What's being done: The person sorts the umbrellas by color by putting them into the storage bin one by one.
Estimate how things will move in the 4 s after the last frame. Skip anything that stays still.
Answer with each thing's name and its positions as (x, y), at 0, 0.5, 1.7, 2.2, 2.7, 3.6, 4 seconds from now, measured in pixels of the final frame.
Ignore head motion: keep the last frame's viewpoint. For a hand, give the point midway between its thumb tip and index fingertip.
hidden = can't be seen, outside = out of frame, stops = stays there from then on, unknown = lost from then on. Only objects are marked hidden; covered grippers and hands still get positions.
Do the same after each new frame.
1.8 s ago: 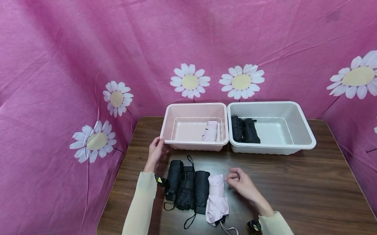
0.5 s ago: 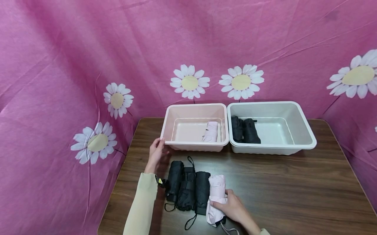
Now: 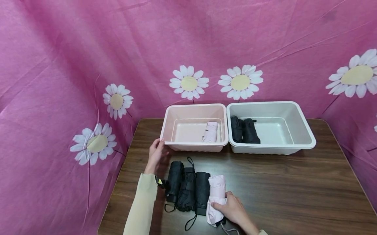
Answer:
pink folded umbrella: (216, 200) (216, 200) (219, 199) (221, 195) (223, 188) (226, 172) (227, 164)
right hand: (223, 203) (224, 203) (224, 206) (226, 201) (227, 191) (230, 177) (231, 169)

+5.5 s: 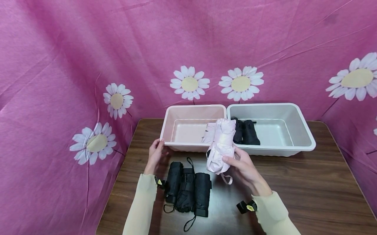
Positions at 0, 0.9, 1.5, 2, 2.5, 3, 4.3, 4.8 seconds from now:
pink folded umbrella: (222, 146) (218, 134) (216, 128) (213, 124) (209, 124) (187, 132) stops
right hand: (227, 153) (222, 141) (221, 135) (218, 131) (215, 130) (217, 135) (219, 158) (214, 186)

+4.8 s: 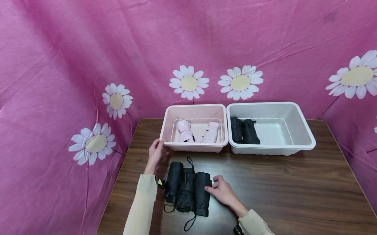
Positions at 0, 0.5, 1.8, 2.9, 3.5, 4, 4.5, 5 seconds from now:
black folded umbrella: (202, 194) (202, 194) (209, 193) (216, 193) (216, 194) (215, 194) (217, 187) (221, 181)
right hand: (214, 185) (209, 189) (216, 194) (221, 196) (219, 198) (219, 195) (221, 186) (227, 181)

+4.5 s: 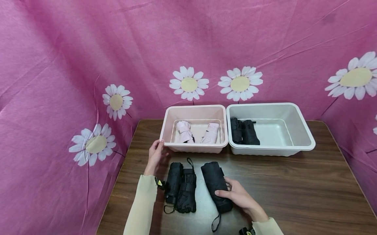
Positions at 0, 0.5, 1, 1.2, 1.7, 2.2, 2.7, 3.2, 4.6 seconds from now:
black folded umbrella: (217, 187) (221, 181) (226, 175) (229, 172) (238, 164) (249, 156) (257, 150) (273, 140) (281, 127)
right hand: (221, 187) (227, 182) (232, 176) (234, 173) (242, 168) (253, 160) (263, 154) (278, 145) (288, 132)

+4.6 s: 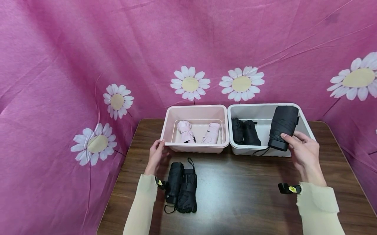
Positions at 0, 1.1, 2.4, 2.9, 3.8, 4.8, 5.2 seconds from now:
black folded umbrella: (283, 127) (279, 126) (271, 135) stops
right hand: (290, 133) (291, 129) (295, 136) (293, 133) (236, 153) (197, 186) (193, 188)

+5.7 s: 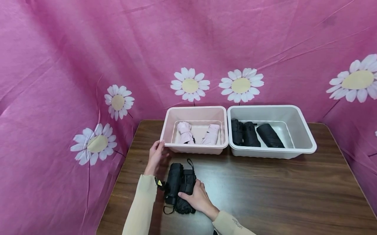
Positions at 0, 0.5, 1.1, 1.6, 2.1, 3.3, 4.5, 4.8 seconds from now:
black folded umbrella: (187, 192) (187, 192) (189, 193) (195, 193) (201, 196) (207, 199) (211, 183) (218, 177)
right hand: (191, 188) (191, 189) (193, 191) (199, 195) (205, 198) (211, 201) (215, 184) (222, 176)

